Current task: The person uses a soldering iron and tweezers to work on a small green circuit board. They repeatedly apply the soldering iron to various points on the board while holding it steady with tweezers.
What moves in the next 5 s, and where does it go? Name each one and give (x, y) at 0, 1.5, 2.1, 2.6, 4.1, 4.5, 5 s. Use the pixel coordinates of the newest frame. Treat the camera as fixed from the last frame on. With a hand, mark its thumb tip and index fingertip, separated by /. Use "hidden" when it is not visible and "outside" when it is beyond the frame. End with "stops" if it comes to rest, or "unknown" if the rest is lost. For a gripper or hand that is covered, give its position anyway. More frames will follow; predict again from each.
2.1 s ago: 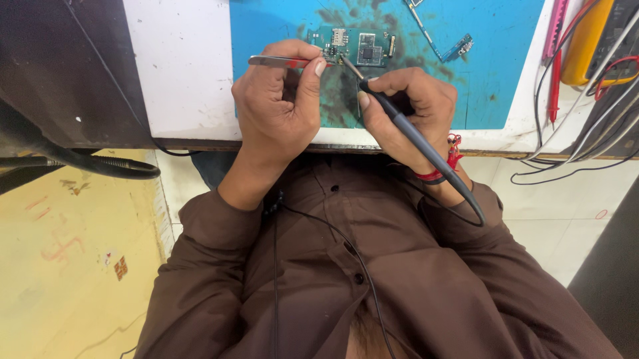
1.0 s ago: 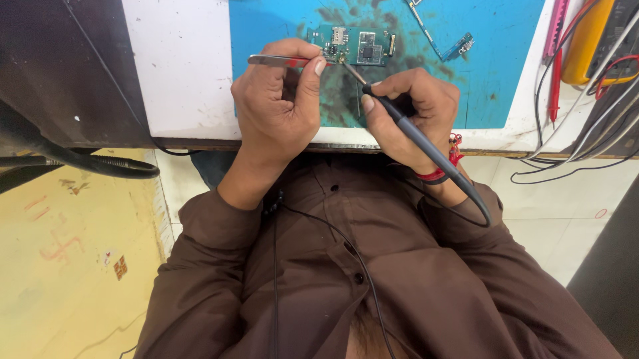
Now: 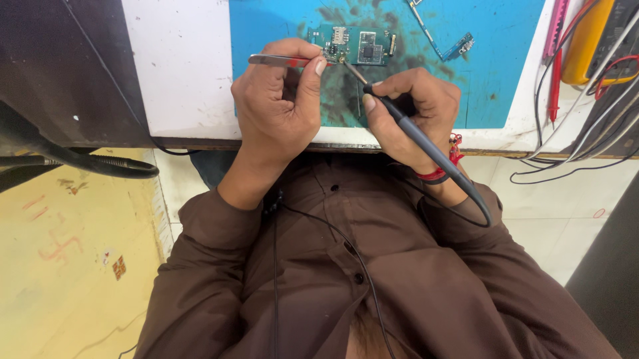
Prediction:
grey soldering iron: (410, 129) (410, 128) (411, 128) (411, 128) (420, 179) (447, 235) (436, 237)
red metal tweezers: (291, 61) (291, 61) (292, 61) (284, 59) (224, 24) (214, 50) (214, 50)
left hand: (321, 57)/(316, 55) (322, 59)/(316, 55) (323, 58)/(317, 54) (320, 55)/(312, 49) (231, 52)/(208, 19) (385, 160)/(405, 135) (398, 182)/(417, 119)
right hand: (371, 96)/(382, 89) (370, 95)/(381, 88) (371, 95)/(383, 87) (370, 95)/(379, 87) (379, 141)/(388, 138) (419, 214)/(424, 198) (399, 214)/(411, 208)

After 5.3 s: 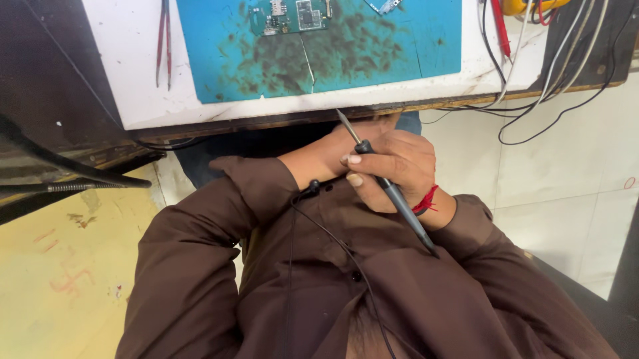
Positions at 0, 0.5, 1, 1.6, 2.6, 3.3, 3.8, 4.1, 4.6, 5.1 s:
grey soldering iron: (387, 185) (380, 185) (379, 180) (380, 176) (392, 89) (382, 97) (386, 99) (387, 103) stops
small green circuit board: (291, 17) (291, 17) (291, 17) (291, 17) (291, 17) (302, 25) (302, 23) (304, 24) stops
left hand: (391, 144)/(403, 100) (394, 147)/(405, 112) (393, 156)/(403, 127) (392, 158)/(402, 136) (307, 122)/(319, 111) (302, 48)/(289, 14) (306, 49)/(288, 10) (301, 51)/(290, 17) (307, 54)/(293, 20) (307, 57)/(291, 27)
right hand: (349, 169)/(351, 157) (341, 171)/(344, 159) (338, 167)/(341, 157) (339, 161)/(342, 151) (367, 59)/(379, 39) (353, 69)/(361, 54) (355, 69)/(365, 63) stops

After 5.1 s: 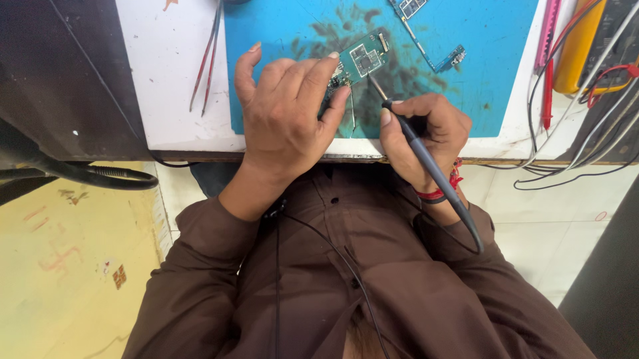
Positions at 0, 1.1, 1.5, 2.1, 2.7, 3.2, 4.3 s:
grey soldering iron: (419, 150) (416, 149) (416, 149) (414, 151) (405, 160) (404, 161) hidden
left hand: (340, 91)/(329, 61) (340, 89)/(332, 60) (339, 89)/(330, 63) (339, 90)/(331, 63) (329, 99)/(332, 58) (330, 95)/(334, 56) (351, 188)/(352, 139)
right hand: (387, 110)/(402, 108) (387, 110)/(399, 109) (388, 110)/(400, 109) (384, 111)/(397, 111) (369, 123)/(381, 119) (368, 126)/(381, 121) unknown

